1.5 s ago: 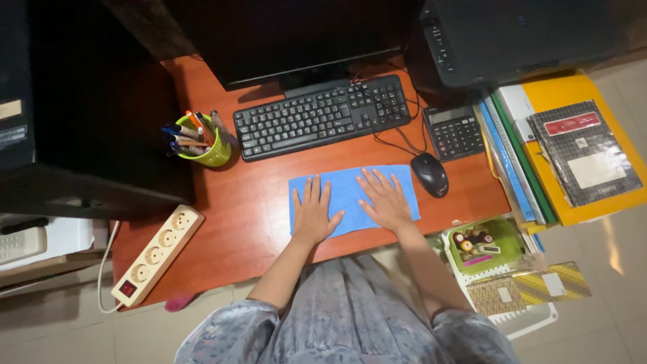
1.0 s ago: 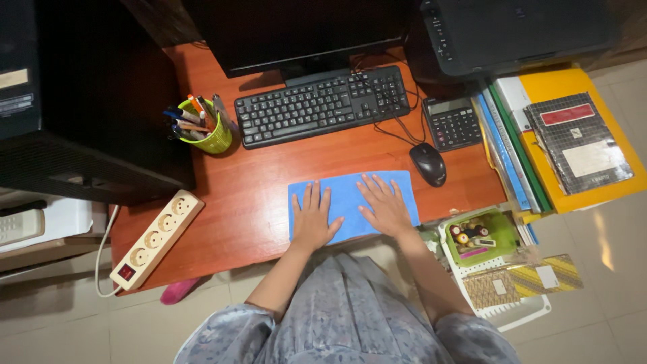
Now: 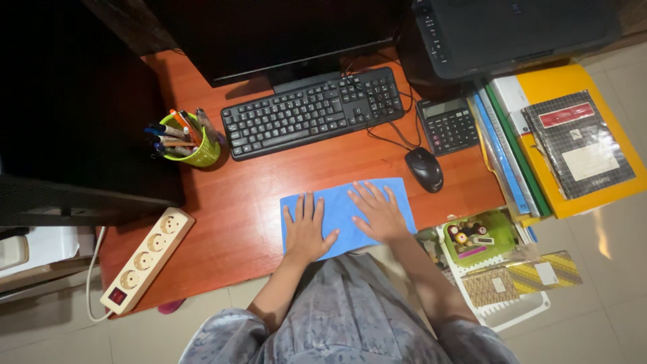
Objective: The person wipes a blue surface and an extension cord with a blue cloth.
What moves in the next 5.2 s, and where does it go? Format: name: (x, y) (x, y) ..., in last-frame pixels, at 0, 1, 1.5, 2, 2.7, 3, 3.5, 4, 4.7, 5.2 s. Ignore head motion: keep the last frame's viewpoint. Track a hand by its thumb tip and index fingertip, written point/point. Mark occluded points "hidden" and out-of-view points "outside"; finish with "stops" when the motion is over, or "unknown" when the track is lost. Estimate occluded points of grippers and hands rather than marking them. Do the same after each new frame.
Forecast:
blue cloth: (346, 218) (346, 180) (346, 179) (335, 202) (304, 236) (297, 232) (287, 202) (284, 197) (292, 221) (305, 231)
left hand: (338, 232)/(319, 199) (339, 195)/(321, 164) (338, 193)/(321, 162) (325, 215)/(311, 181) (293, 249)/(281, 213) (287, 244)/(272, 209) (278, 215)/(260, 181) (276, 209)/(259, 176) (283, 234)/(264, 201) (299, 246)/(279, 212)
right hand: (355, 221)/(350, 193) (355, 181)/(351, 155) (354, 179)/(351, 153) (344, 207)/(345, 181) (312, 239)/(315, 211) (304, 234)/(304, 206) (293, 205)/(292, 177) (291, 199)/(289, 172) (299, 225)/(297, 199) (316, 236)/(314, 209)

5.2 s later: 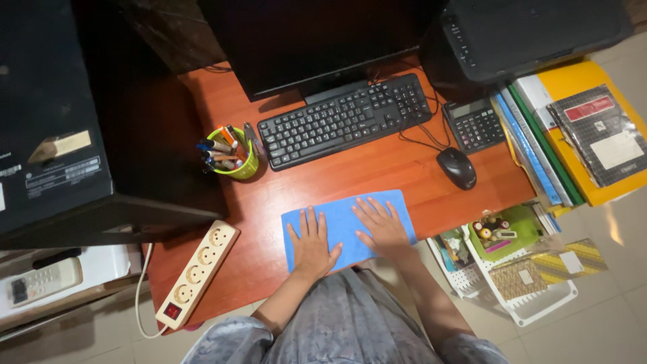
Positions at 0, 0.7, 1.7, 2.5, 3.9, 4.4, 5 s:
blue cloth: (347, 231) (378, 182) (382, 182) (393, 225) (384, 184) (374, 209) (363, 235)
left hand: (342, 246)/(319, 214) (369, 194)/(353, 162) (374, 196)/(354, 167) (385, 239)/(365, 209) (373, 200)/(355, 170) (363, 223)/(346, 192) (352, 249)/(333, 218)
right hand: (359, 235)/(354, 208) (388, 184)/(388, 157) (391, 184)/(390, 160) (403, 225)/(401, 199) (390, 183)/(389, 158) (383, 209)/(384, 185) (369, 236)/(370, 210)

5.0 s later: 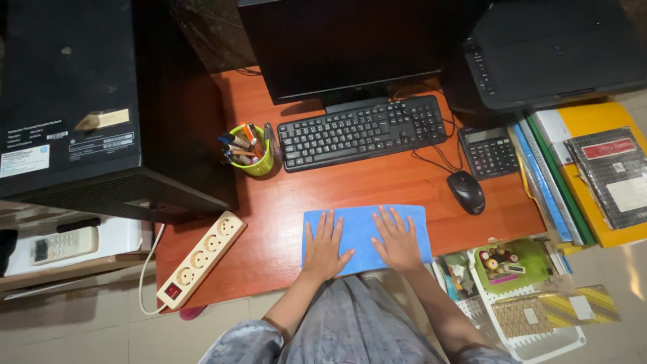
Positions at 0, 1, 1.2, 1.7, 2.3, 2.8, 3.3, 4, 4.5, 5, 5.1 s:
blue cloth: (366, 239) (363, 216) (362, 209) (361, 195) (364, 197) (374, 219) (390, 223) (387, 198) (385, 211) (382, 230) (382, 229)
left hand: (354, 251)/(339, 218) (352, 230)/(336, 198) (351, 222)/(335, 190) (351, 213)/(334, 183) (354, 213)/(336, 182) (366, 233)/(346, 201) (376, 239)/(359, 205) (376, 213)/(359, 181) (373, 223)/(357, 191) (371, 240)/(355, 208) (372, 238)/(355, 206)
right hand: (373, 240)/(376, 215) (371, 217)/(369, 192) (370, 208)/(368, 183) (369, 197)/(366, 171) (372, 197)/(371, 173) (385, 222)/(383, 196) (397, 224)/(394, 196) (395, 199)/(393, 173) (394, 212)/(395, 188) (389, 235)/(385, 215) (389, 232)/(384, 211)

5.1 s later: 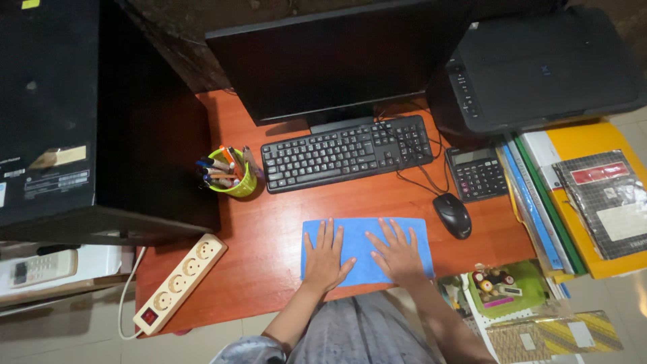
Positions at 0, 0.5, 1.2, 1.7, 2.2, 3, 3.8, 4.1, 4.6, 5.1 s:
blue cloth: (366, 251) (365, 224) (361, 214) (362, 240) (344, 252) (307, 225) (309, 237) (302, 258) (298, 272) (297, 267)
left hand: (355, 260)/(339, 227) (354, 232)/(338, 200) (352, 225)/(336, 194) (351, 250)/(338, 222) (331, 261)/(315, 230) (294, 235)/(282, 203) (293, 248)/(280, 217) (287, 270)/(272, 240) (286, 284)/(267, 254) (289, 278)/(266, 246)
right hand: (372, 254)/(368, 233) (373, 225)/(368, 204) (370, 212)/(364, 192) (372, 247)/(361, 228) (349, 260)/(341, 239) (313, 229)/(307, 208) (313, 242)/(312, 218) (307, 265)/(305, 240) (299, 279)/(295, 255) (297, 273)/(293, 249)

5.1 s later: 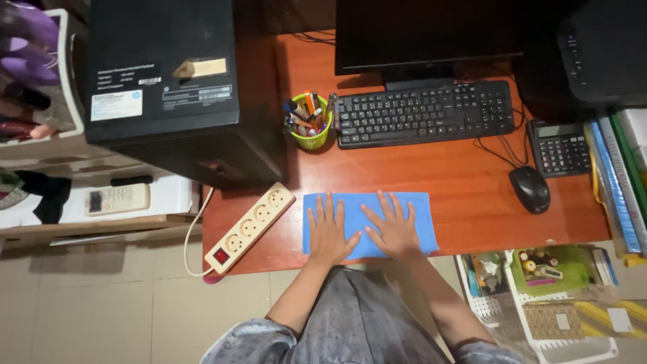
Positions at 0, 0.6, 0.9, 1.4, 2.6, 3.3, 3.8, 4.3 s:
blue cloth: (368, 224) (368, 206) (370, 189) (370, 187) (435, 189) (441, 181) (449, 199) (466, 223)
left hand: (360, 234)/(338, 201) (360, 211)/(341, 179) (361, 196)/(341, 164) (361, 194)/(342, 162) (427, 199)/(408, 168) (433, 190)/(416, 159) (441, 209)/(423, 178) (455, 233)/(438, 201)
right hand: (367, 230)/(364, 206) (368, 206)/(363, 186) (369, 189)/(364, 169) (369, 189)/(369, 168) (441, 194)/(440, 171) (446, 182)/(444, 159) (456, 202)/(454, 179) (475, 237)/(473, 210)

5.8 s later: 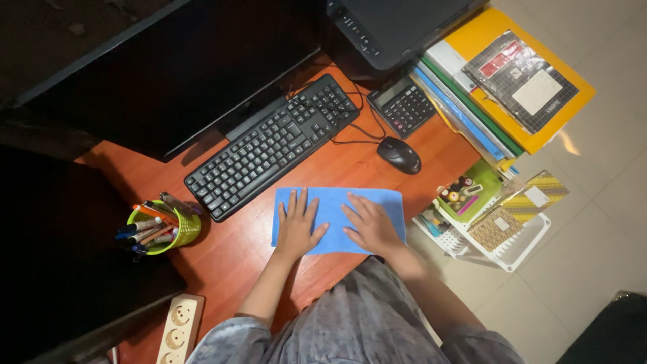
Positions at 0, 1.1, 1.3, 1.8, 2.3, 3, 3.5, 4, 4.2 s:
blue cloth: (339, 220) (368, 196) (386, 189) (441, 148) (412, 176) (366, 198) (355, 209) (344, 194) (342, 196)
black wired computer mouse: (399, 155) (404, 154) (410, 143) (407, 141) (409, 149) (411, 161) (409, 155) stops
left hand: (327, 227)/(315, 200) (402, 167)/(416, 143) (406, 161)/(421, 129) (406, 161)/(418, 122) (404, 168)/(418, 131) (418, 166)/(426, 158) (412, 169)/(427, 150) (329, 195)/(313, 174) (326, 197)/(306, 174)
right hand: (344, 231)/(341, 206) (355, 206)/(343, 189) (370, 199)/(368, 179) (434, 162)/(435, 139) (392, 191)/(396, 173) (354, 208)/(343, 187) (346, 228)/(331, 208) (334, 210)/(321, 193) (333, 207)/(324, 192)

